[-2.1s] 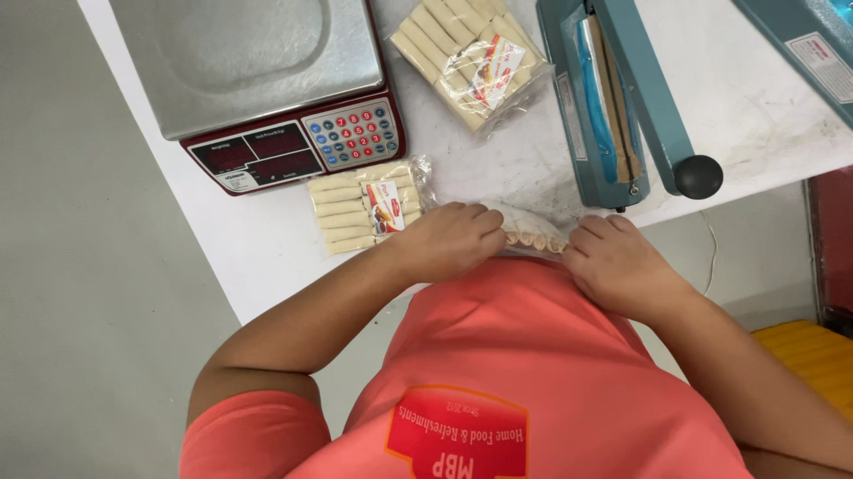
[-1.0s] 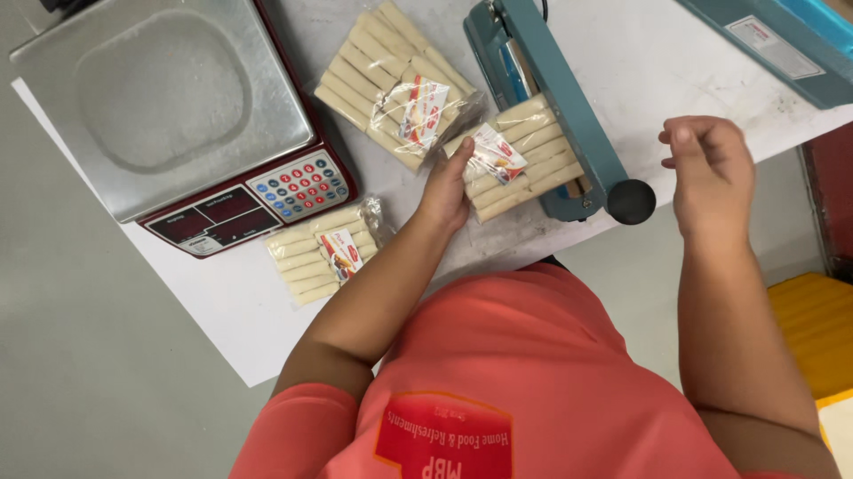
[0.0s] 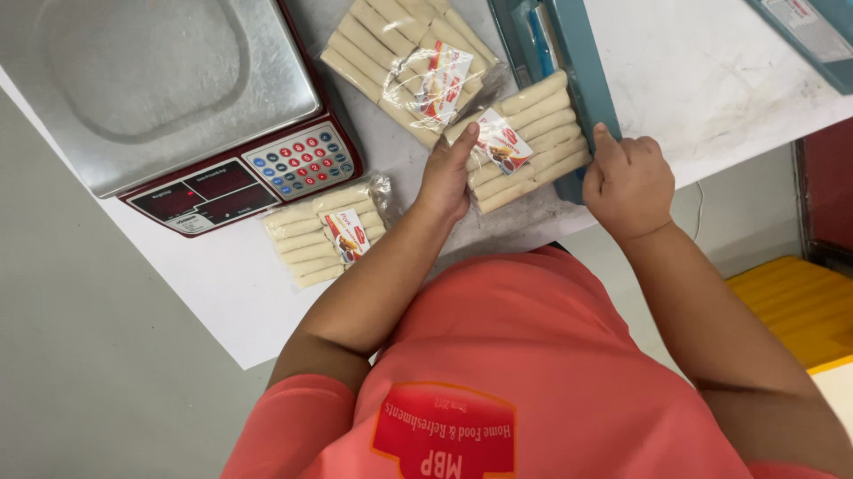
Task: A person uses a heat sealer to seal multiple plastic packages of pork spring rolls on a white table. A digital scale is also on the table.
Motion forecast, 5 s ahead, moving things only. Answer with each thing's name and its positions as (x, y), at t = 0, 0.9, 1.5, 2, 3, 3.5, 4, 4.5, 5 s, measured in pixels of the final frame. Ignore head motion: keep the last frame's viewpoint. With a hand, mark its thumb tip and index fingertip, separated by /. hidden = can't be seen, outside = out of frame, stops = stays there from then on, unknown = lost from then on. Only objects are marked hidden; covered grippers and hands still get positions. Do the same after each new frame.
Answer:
plastic pack of spring rolls: (520, 142) (523, 150) (503, 204) (484, 265) (365, 234) (344, 227) (351, 228) (376, 217) (439, 282)
teal heat sealer with black knob: (566, 73) (572, 79) (586, 92) (562, 103) stops
left hand: (474, 130)/(475, 127) (434, 135)/(515, 115) (403, 182)/(497, 159) (357, 226)/(457, 226) (329, 236)/(301, 226) (300, 231)/(275, 227) (338, 252)/(303, 228) (378, 224)/(360, 183) (399, 356)/(392, 315)
right hand: (609, 165)/(603, 140) (628, 171)/(612, 141) (666, 170)/(637, 144) (609, 298)/(589, 303) (397, 235)/(408, 211) (383, 211)/(403, 185) (364, 228)/(391, 196) (444, 232)/(447, 231) (505, 318)/(496, 252)

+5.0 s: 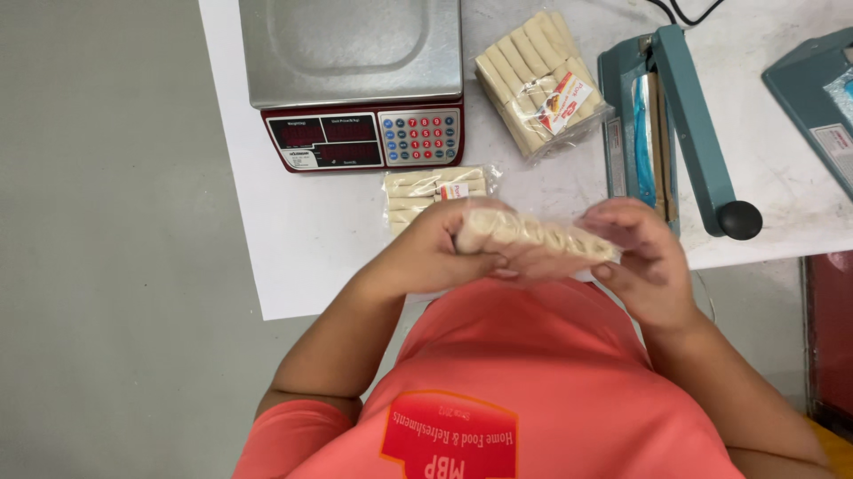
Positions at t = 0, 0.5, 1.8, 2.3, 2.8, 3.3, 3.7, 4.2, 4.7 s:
plastic pack of spring rolls: (536, 242) (537, 287) (441, 207) (438, 211) (463, 215) (465, 212) (471, 205) stops
stack of spring roll packs: (538, 85) (538, 85) (538, 85) (538, 85) (538, 85) (538, 85) (537, 80) (536, 107) (549, 124)
left hand: (510, 269)/(518, 229) (500, 293)/(521, 264) (425, 205)/(388, 199) (430, 215)/(401, 194) (457, 223)/(430, 184) (451, 219)/(422, 182) (520, 137)/(486, 126) (552, 112)/(509, 125) (429, 234)/(362, 218)
right hand: (595, 278)/(597, 226) (644, 311)/(648, 304) (469, 218)/(477, 211) (449, 212)/(471, 195) (503, 225)/(496, 233) (534, 145)/(550, 138) (537, 73)/(592, 40) (530, 116)/(551, 84) (467, 200)/(474, 136)

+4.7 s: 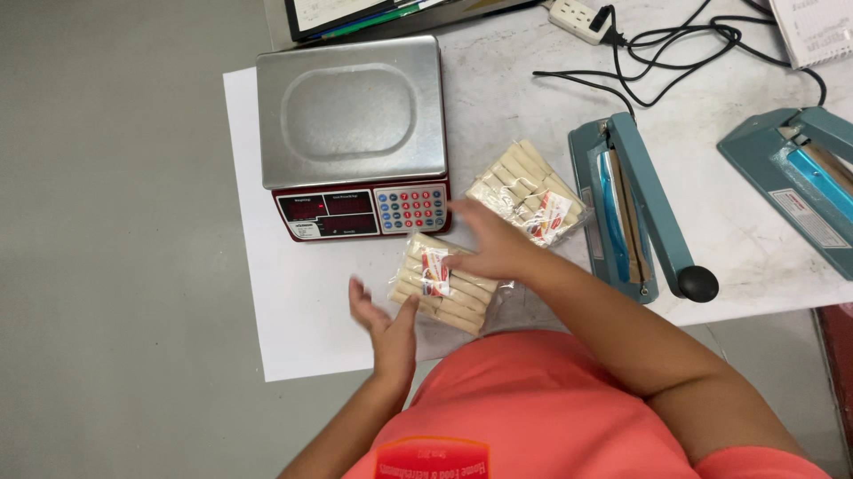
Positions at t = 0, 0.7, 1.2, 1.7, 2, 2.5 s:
plastic pack of spring rolls: (448, 283) (473, 289) (465, 282) (445, 298) (456, 299) (470, 321)
stack of spring roll packs: (526, 196) (526, 196) (516, 206) (521, 265) (532, 272) (538, 315)
left hand: (418, 303)/(357, 288) (465, 268)/(440, 267) (472, 282)/(445, 279) (441, 273)/(428, 266) (414, 264)/(449, 278) (451, 282)/(464, 283)
right hand: (453, 269)/(458, 212) (471, 291)/(486, 259) (484, 210)/(510, 159) (509, 267)/(541, 226) (578, 235)/(549, 252) (560, 307)/(543, 307)

